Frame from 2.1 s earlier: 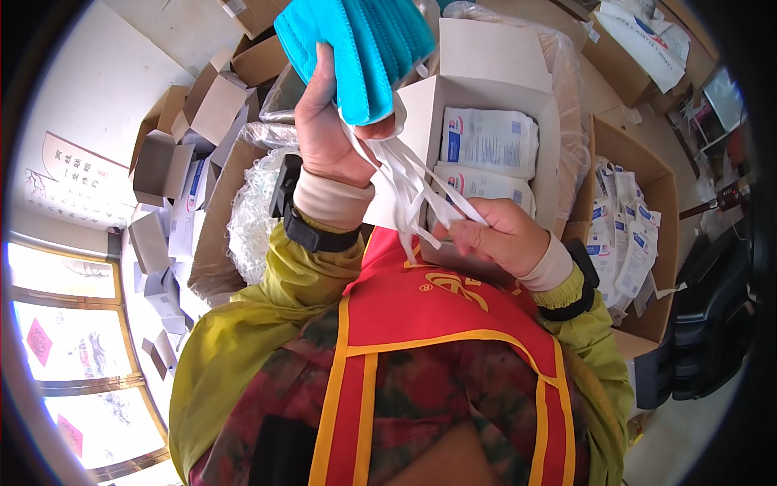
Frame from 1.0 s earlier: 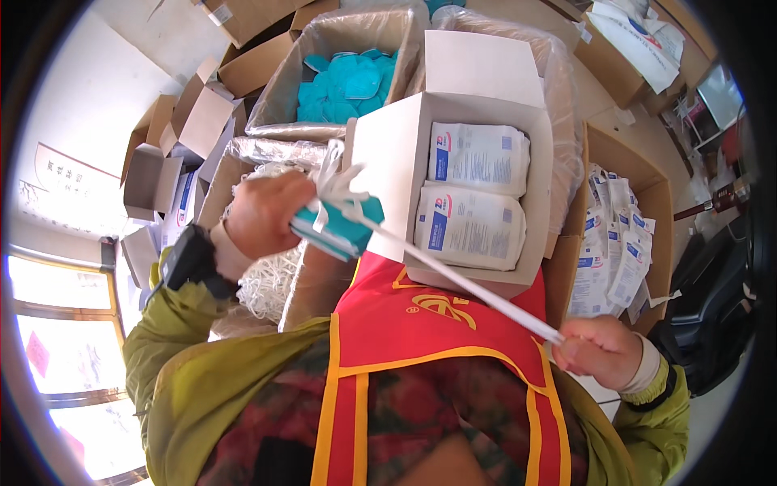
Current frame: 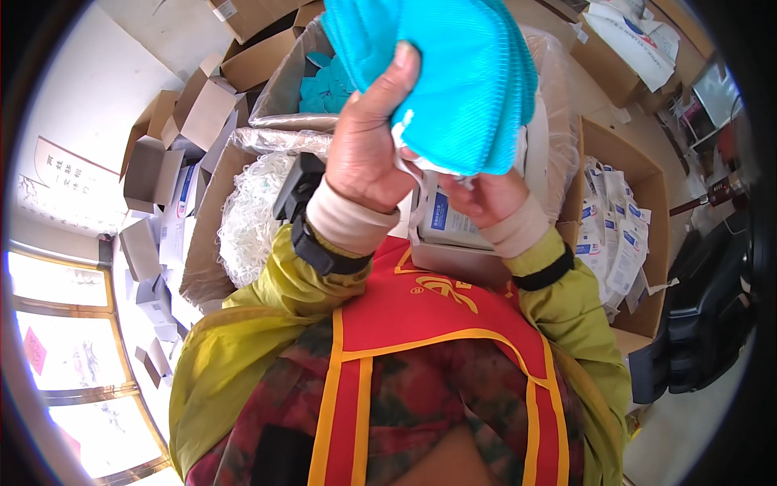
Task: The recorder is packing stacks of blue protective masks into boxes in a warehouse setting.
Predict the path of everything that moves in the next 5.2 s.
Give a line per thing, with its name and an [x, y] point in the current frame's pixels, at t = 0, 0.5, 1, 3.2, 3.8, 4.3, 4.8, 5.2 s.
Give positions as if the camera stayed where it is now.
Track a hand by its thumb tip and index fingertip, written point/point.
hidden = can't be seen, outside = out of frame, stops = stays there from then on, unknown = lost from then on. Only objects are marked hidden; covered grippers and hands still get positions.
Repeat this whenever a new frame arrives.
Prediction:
stack of teal masks: [439, 75] [432, 68] [429, 64] [325, 42] [334, 46] [407, 226] [249, 95] [385, 135]
bunch of white elastic straps: [422, 168] [427, 158] [434, 155] [381, 151] [382, 169] [444, 204] hidden hidden
left hand: [396, 57]/[429, 47] [396, 52]/[423, 58] [391, 44]/[419, 48] [286, 34]/[334, 24] [281, 30]/[326, 19] [376, 220]/[388, 188] [250, 101]/[245, 94] [370, 128]/[370, 106]
right hand: [464, 134]/[439, 164] [466, 154]/[426, 171] [459, 160]/[446, 155] [444, 234]/[436, 250] [457, 238]/[447, 253] [507, 241]/[503, 267] [594, 270]/[586, 289] [634, 325]/[627, 328]

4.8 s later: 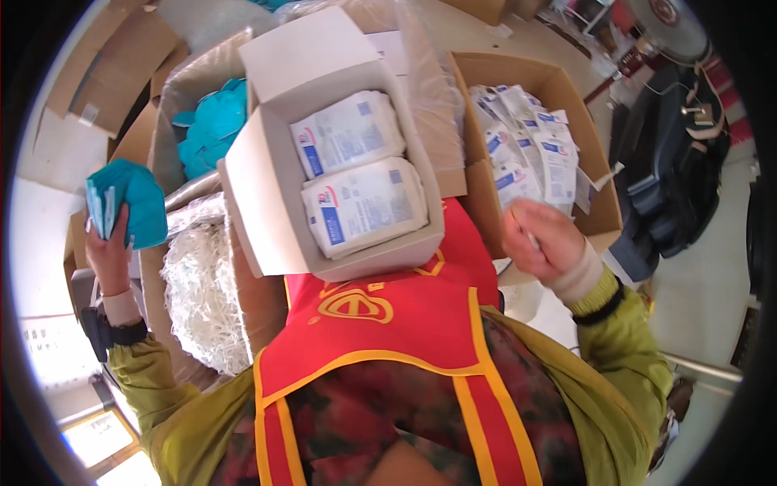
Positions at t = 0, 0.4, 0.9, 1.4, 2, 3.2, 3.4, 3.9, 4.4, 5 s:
stack of teal masks: [126, 203] [240, 185] [285, 176] [333, 184] [358, 92] [337, 231] [353, 280] [198, 247] [257, 124] [332, 294]
bunch of white elastic straps: hidden hidden hidden [295, 213] [353, 179] [347, 210] [388, 299] [537, 196] [314, 203] [404, 295]
left hand: [129, 209]/[123, 203] [220, 190]/[215, 165] [275, 187]/[269, 158] [332, 206]/[311, 158] [278, 187]/[246, 143] [340, 244]/[333, 216] [339, 316]/[332, 304] [214, 289]/[204, 283] [255, 179]/[251, 166] [315, 335]/[308, 325]
right hand: [514, 213]/[513, 237] [594, 233]/[588, 240] [592, 274]/[581, 276] [397, 210]/[376, 135] [376, 71]/[370, 52] [346, 213]/[354, 195] [397, 299]/[410, 289] [525, 197]/[527, 211] [316, 194]/[298, 199] [415, 310]/[427, 285]

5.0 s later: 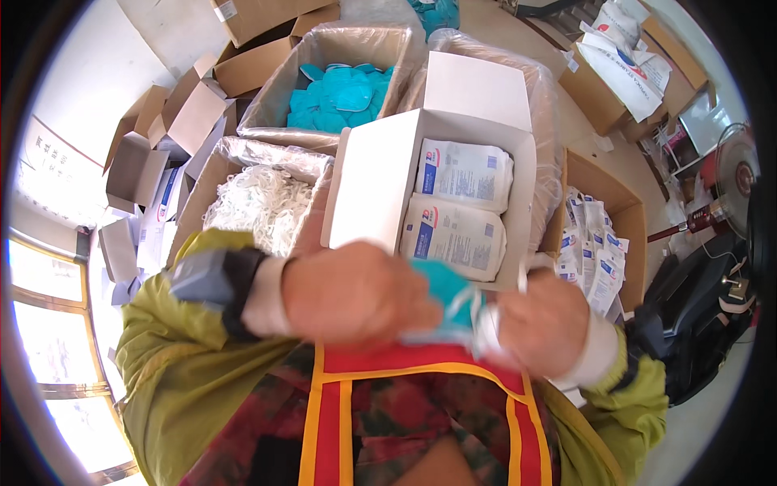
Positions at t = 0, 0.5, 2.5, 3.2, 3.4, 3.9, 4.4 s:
stack of teal masks: [439, 299] [377, 313] [443, 168] [447, 228] [456, 219] [403, 311] [429, 146]
bunch of white elastic straps: [488, 326] [555, 383] [502, 232] [510, 235] [485, 241] [542, 387] [521, 212]
left hand: [400, 325]/[406, 314] [339, 348]/[319, 334] [417, 201]/[416, 173] [436, 235]/[441, 210] [431, 247]/[440, 226] [353, 338]/[350, 331] [430, 160]/[411, 139]
right hand: [490, 341]/[511, 325] [546, 407]/[546, 389] [503, 237]/[489, 225] [494, 257]/[474, 245] [486, 257]/[488, 243] [544, 400]/[538, 392] [527, 214]/[508, 196]

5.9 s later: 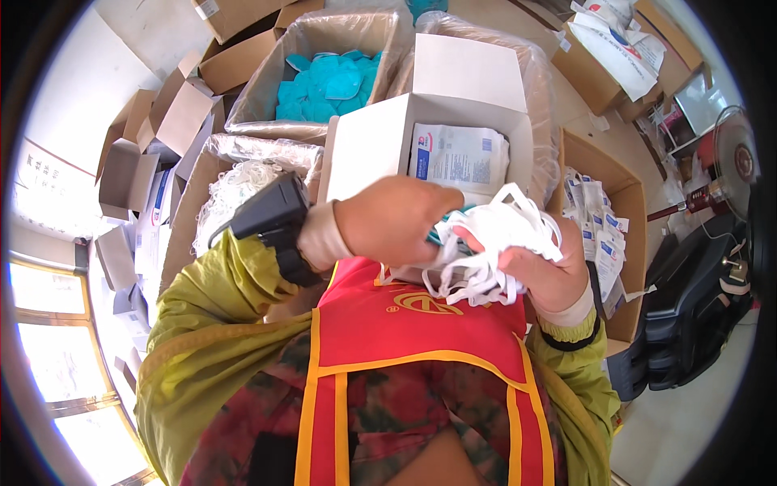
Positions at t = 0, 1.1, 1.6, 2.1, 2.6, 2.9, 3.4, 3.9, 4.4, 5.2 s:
stack of teal masks: [447, 226] [458, 179] [444, 315] [352, 155] [484, 116] [449, 179] [436, 322] [314, 212] [298, 73] [298, 73]
bunch of white elastic straps: [498, 241] [498, 279] [520, 351] [599, 225] [465, 202] [534, 232] [489, 358] [615, 290] [498, 233] [406, 202]
left hand: [436, 244]/[452, 214] [434, 201]/[449, 174] [411, 338]/[411, 325] [325, 178]/[328, 157] [441, 136]/[462, 125] [432, 201]/[436, 175] [408, 342]/[405, 332] [308, 239]/[312, 207] [328, 71]/[325, 63] [385, 210]/[385, 165]
right hand: [499, 257]/[483, 232] [500, 340]/[472, 301] [517, 368]/[534, 352] [593, 238]/[586, 221] [490, 187]/[448, 157] [525, 256]/[499, 222] [497, 358]/[495, 348] [587, 307]/[576, 293] [482, 245]/[474, 236] [388, 256]/[376, 204]

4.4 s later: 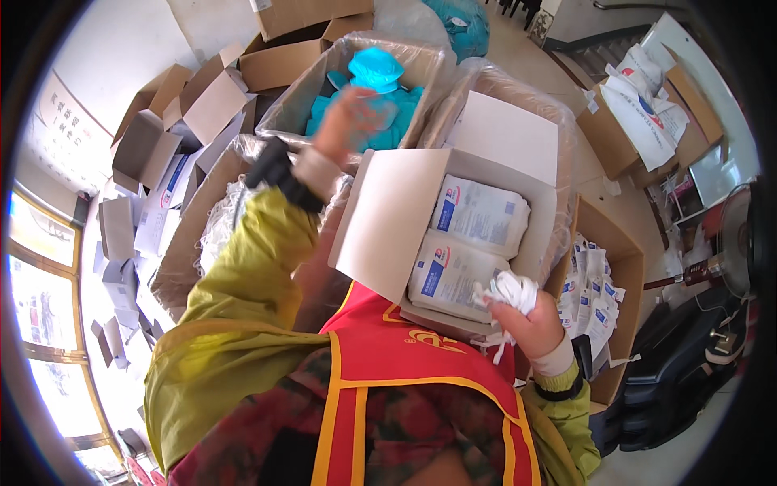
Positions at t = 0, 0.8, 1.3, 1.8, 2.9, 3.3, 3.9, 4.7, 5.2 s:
bunch of white elastic straps: [510, 298] [431, 256] [215, 187] hidden hidden hidden hidden hidden hidden
white printed mask packet: [455, 275] [455, 275] [455, 275] [435, 295] hidden hidden [452, 317] [492, 320] hidden
left hand: [375, 106]/[372, 95] [409, 259]/[419, 218] [208, 194]/[204, 169] [448, 258]/[453, 236] [441, 267]/[445, 256] [445, 261]/[451, 251] [467, 254]/[467, 243] [490, 275]/[491, 268] [410, 309]/[414, 299]
right hand: [494, 307]/[487, 297] [404, 303]/[402, 253] [466, 247]/[464, 241] [457, 255]/[458, 240] [182, 455]/[163, 427] [205, 453]/[200, 446] [505, 334]/[492, 319] [538, 348]/[545, 323] [527, 307]/[523, 288]

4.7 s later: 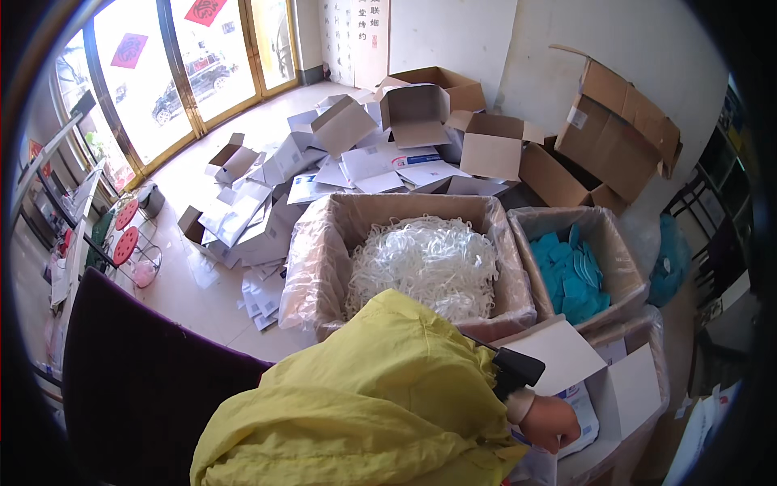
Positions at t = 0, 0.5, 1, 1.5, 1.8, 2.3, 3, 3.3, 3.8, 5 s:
white printed mask packet: [534, 465] hidden hidden hidden [489, 450] [533, 441] [552, 435] [559, 426] [544, 451] [547, 458]
single teal mask: hidden hidden hidden hidden hidden hidden hidden [534, 416] hidden [558, 304]
left hand: [547, 442]/[550, 438] [498, 421]/[504, 417] [447, 450]/[455, 444] outside/[491, 484] outside/[549, 478] [566, 426]/[562, 415] [554, 413]/[550, 413] [561, 378]/[550, 380] [523, 426]/[539, 427] [533, 266]/[544, 263]
right hand: outside [531, 482]/[540, 469] [560, 466]/[572, 451] [581, 452]/[594, 437] [577, 433]/[585, 418] [558, 442]/[563, 436] [548, 429]/[549, 433] [528, 447]/[533, 448] [550, 452]/[553, 454] [561, 439]/[563, 447]

